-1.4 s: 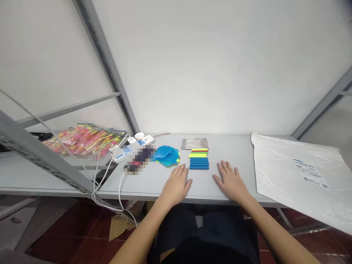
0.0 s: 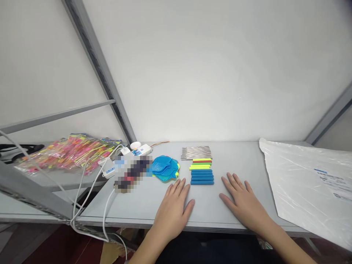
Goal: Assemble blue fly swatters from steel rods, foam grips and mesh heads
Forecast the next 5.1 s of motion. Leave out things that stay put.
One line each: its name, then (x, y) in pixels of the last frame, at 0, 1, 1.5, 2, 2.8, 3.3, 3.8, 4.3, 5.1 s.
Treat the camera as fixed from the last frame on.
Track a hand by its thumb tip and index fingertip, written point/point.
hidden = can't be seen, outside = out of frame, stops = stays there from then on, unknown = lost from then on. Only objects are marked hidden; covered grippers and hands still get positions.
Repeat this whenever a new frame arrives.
blue foam grip: (202, 183) (202, 183) (202, 186) (203, 188) (190, 188) (189, 189) (187, 185) (188, 184) hidden
telescopic steel rod: (196, 147) (196, 147) (191, 146) (189, 144) (194, 144) (197, 150) (192, 166) (193, 159) (191, 169)
left hand: (193, 201)/(192, 185) (193, 187)/(193, 174) (194, 188)/(193, 187) (197, 189)/(200, 190) (193, 187)/(195, 185) (194, 187)/(195, 187) (188, 185)/(192, 186) (189, 184)/(195, 181) (190, 190)/(195, 190)
right hand: (222, 195)/(222, 177) (213, 164)/(213, 164) (193, 145)/(194, 148) (191, 144)/(192, 146) (189, 148)/(186, 152) (190, 153)/(187, 158) (180, 164)/(173, 162) (179, 153)/(175, 166) (170, 163)/(172, 177)

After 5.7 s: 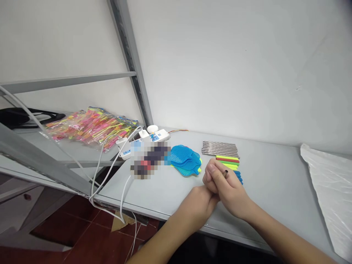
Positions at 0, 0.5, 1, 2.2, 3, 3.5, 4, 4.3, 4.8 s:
telescopic steel rod: (225, 174) (223, 173) (196, 167) (212, 175) (227, 184) (229, 184) (233, 190) (233, 191) (239, 190)
blue mesh swatter head: (181, 155) (181, 155) (181, 155) (227, 138) (273, 169) (275, 170) (282, 183) (287, 191) (282, 188)
left hand: (218, 195)/(223, 195) (216, 196)/(221, 198) (208, 181)/(212, 190) (211, 184)/(214, 175) (222, 194)/(226, 184) (222, 195)/(226, 184) (224, 198)/(227, 190) (223, 199)/(225, 190) (239, 194)/(232, 203)
right hand: (209, 166)/(210, 182) (211, 169)/(211, 183) (198, 177)/(190, 151) (238, 152)/(236, 155) (265, 185)/(261, 196) (263, 185)/(264, 203) unknown

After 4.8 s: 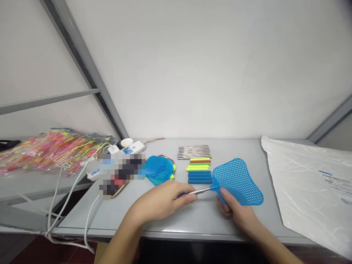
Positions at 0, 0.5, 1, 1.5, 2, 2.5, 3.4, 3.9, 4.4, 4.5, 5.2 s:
blue foam grip: hidden hidden (165, 244) (194, 231) (192, 233) (197, 235) outside outside outside outside outside
telescopic steel rod: (198, 191) (201, 190) (208, 205) (213, 204) (208, 204) (215, 198) (229, 205) (246, 198) (246, 197) (245, 199) (261, 194)
blue mesh swatter head: (237, 182) (237, 181) (238, 183) (239, 175) (226, 167) (234, 165) (262, 177) (305, 146) (300, 146) (299, 150) outside
left hand: (196, 196)/(194, 206) (198, 195)/(192, 203) (209, 214)/(204, 224) (213, 200)/(220, 217) (209, 195)/(216, 210) (218, 187)/(224, 187) (224, 207)/(220, 230) (222, 227)/(219, 254) (222, 233)/(218, 258) (220, 232)/(215, 258) (222, 236)/(216, 263)
right hand: (221, 188)/(228, 205) (221, 187)/(227, 203) (219, 194)/(225, 210) (214, 191)/(206, 192) (214, 189)/(205, 194) (219, 183)/(215, 189) (243, 184)/(236, 187) (252, 188)/(239, 191) (238, 209)/(228, 209) (231, 216)/(222, 218) (222, 231)/(216, 234)

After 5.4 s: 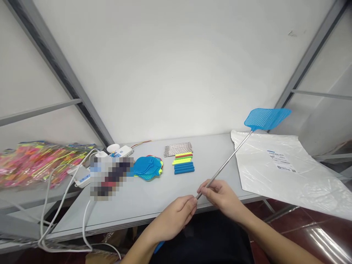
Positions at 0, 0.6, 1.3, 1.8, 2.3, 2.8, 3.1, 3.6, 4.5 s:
blue foam grip: (159, 246) hidden hidden (156, 247) (187, 200) (160, 195) (143, 172) (121, 175) (139, 174)
telescopic steel rod: (223, 166) (231, 158) (236, 155) (236, 152) (242, 155) (252, 158) (242, 155) (213, 152) (201, 159)
blue mesh swatter head: (266, 119) (286, 104) (297, 96) (292, 92) (309, 102) (326, 118) hidden hidden hidden
left hand: (196, 196)/(192, 217) (196, 199)/(191, 217) (196, 198)/(191, 216) (195, 200)/(196, 214) (188, 199)/(187, 214) (158, 199)/(161, 202) (144, 179)/(144, 174) (106, 176)/(118, 173) (125, 174)/(135, 174)
right hand: (202, 185)/(200, 191) (213, 175)/(210, 180) (205, 182)/(203, 188) (204, 184)/(202, 185) (206, 180)/(204, 185) (238, 160)/(234, 162) (230, 156)/(226, 156) (225, 146)/(219, 148) (217, 155)/(211, 161)

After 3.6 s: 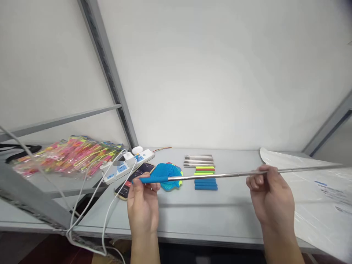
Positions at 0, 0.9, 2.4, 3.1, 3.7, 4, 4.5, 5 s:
blue foam grip: (151, 180) (164, 180) (161, 184) (165, 183) (198, 187) (229, 186) (244, 189) (243, 192)
telescopic steel rod: (259, 173) (234, 177) (217, 182) (192, 183) (225, 182) (251, 174) (242, 170) (236, 173)
blue mesh swatter head: hidden hidden (268, 172) (228, 176) (251, 172) (275, 157) (241, 155) (231, 159)
left hand: (138, 179)/(147, 177) (152, 178)/(160, 180) (154, 180)/(162, 183) (157, 179)/(165, 183) (194, 183)/(196, 190) (225, 192)/(225, 190) (184, 187)/(185, 183) (183, 189)/(185, 187)
right hand: (270, 167)/(261, 169) (254, 176)/(245, 182) (261, 180)/(250, 181) (220, 187)/(212, 185) (232, 182)/(225, 178) (235, 182)/(228, 185) (241, 178)/(239, 181) (238, 175)/(243, 180)

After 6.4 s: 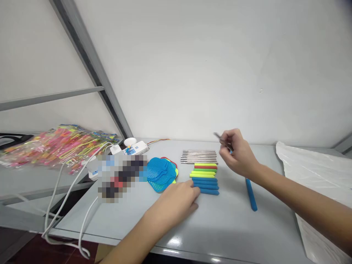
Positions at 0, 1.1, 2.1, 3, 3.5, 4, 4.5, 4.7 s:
telescopic steel rod: (224, 142) (294, 163) (253, 164) (248, 172) (232, 193) (241, 219) (218, 222) (226, 205)
blue foam grip: (207, 192) (230, 190) (225, 203) (226, 203) (230, 204) (204, 226) (179, 240) (185, 218)
left hand: (195, 202)/(194, 201) (238, 194)/(238, 192) (233, 203)/(231, 210) (236, 204)/(231, 211) (239, 206)/(231, 214) (194, 197)/(206, 223) (174, 201)/(182, 217) (172, 184)/(179, 197)
right hand: (222, 147)/(223, 142) (276, 148)/(279, 147) (230, 161)/(231, 166) (227, 170)/(222, 175) (251, 153)/(246, 173) (311, 171)/(311, 210) (231, 197)/(213, 246) (240, 184)/(223, 218)

